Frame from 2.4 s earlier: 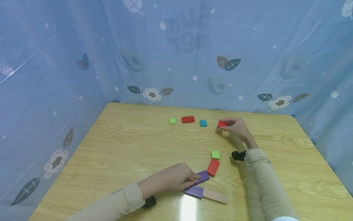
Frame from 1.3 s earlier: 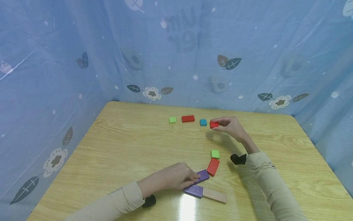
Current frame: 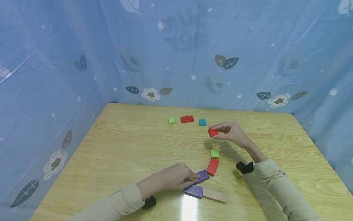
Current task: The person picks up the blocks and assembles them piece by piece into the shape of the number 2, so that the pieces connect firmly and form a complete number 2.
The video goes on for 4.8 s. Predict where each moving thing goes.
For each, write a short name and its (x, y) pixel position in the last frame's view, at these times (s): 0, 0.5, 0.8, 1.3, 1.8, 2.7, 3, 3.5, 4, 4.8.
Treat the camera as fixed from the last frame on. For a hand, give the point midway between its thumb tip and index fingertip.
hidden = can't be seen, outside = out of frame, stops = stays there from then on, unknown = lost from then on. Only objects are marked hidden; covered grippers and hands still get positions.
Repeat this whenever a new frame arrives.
small red square block: (213, 133) (214, 135) (216, 135) (215, 134) (214, 137) (214, 140) (212, 142) (210, 146) stops
right hand: (214, 134) (215, 137) (217, 138) (216, 137) (215, 139) (216, 141) (215, 142) (212, 145) (213, 146) (214, 142)

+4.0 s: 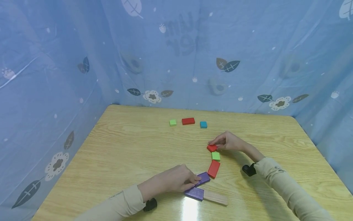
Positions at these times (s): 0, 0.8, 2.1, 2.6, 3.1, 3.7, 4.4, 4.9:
small blue square block: (204, 125) (204, 125) (204, 125) (204, 125) (207, 124) (210, 121) (210, 123) (206, 131)
right hand: (214, 148) (215, 144) (210, 122) (206, 124) (209, 123) (212, 122) (211, 124) (207, 132)

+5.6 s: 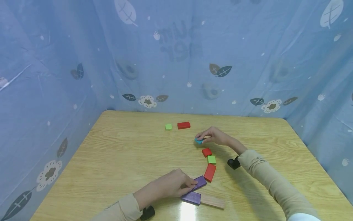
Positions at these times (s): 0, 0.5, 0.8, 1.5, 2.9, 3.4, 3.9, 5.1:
red rectangular block: (184, 125) (184, 125) (184, 125) (184, 125) (183, 126) (189, 120) (198, 119) (188, 135)
right hand: (201, 143) (201, 146) (202, 146) (205, 136) (187, 127) (192, 122) (201, 122) (192, 137)

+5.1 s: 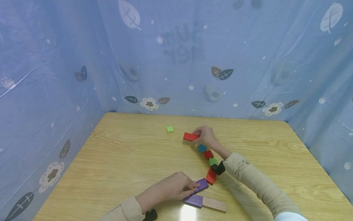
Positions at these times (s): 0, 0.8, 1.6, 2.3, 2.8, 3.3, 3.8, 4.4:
red rectangular block: (190, 137) (192, 146) (192, 148) (187, 149) stops
right hand: (194, 139) (195, 148) (195, 149) (195, 133) (185, 111) (181, 124) (172, 130) (173, 125)

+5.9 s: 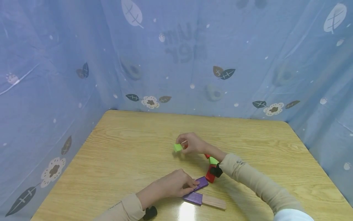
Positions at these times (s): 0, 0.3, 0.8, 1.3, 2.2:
small lime green square block: (178, 147) (178, 152) (179, 153) (182, 153) (183, 153)
right hand: (179, 149) (179, 153) (179, 152) (182, 152) (192, 141)

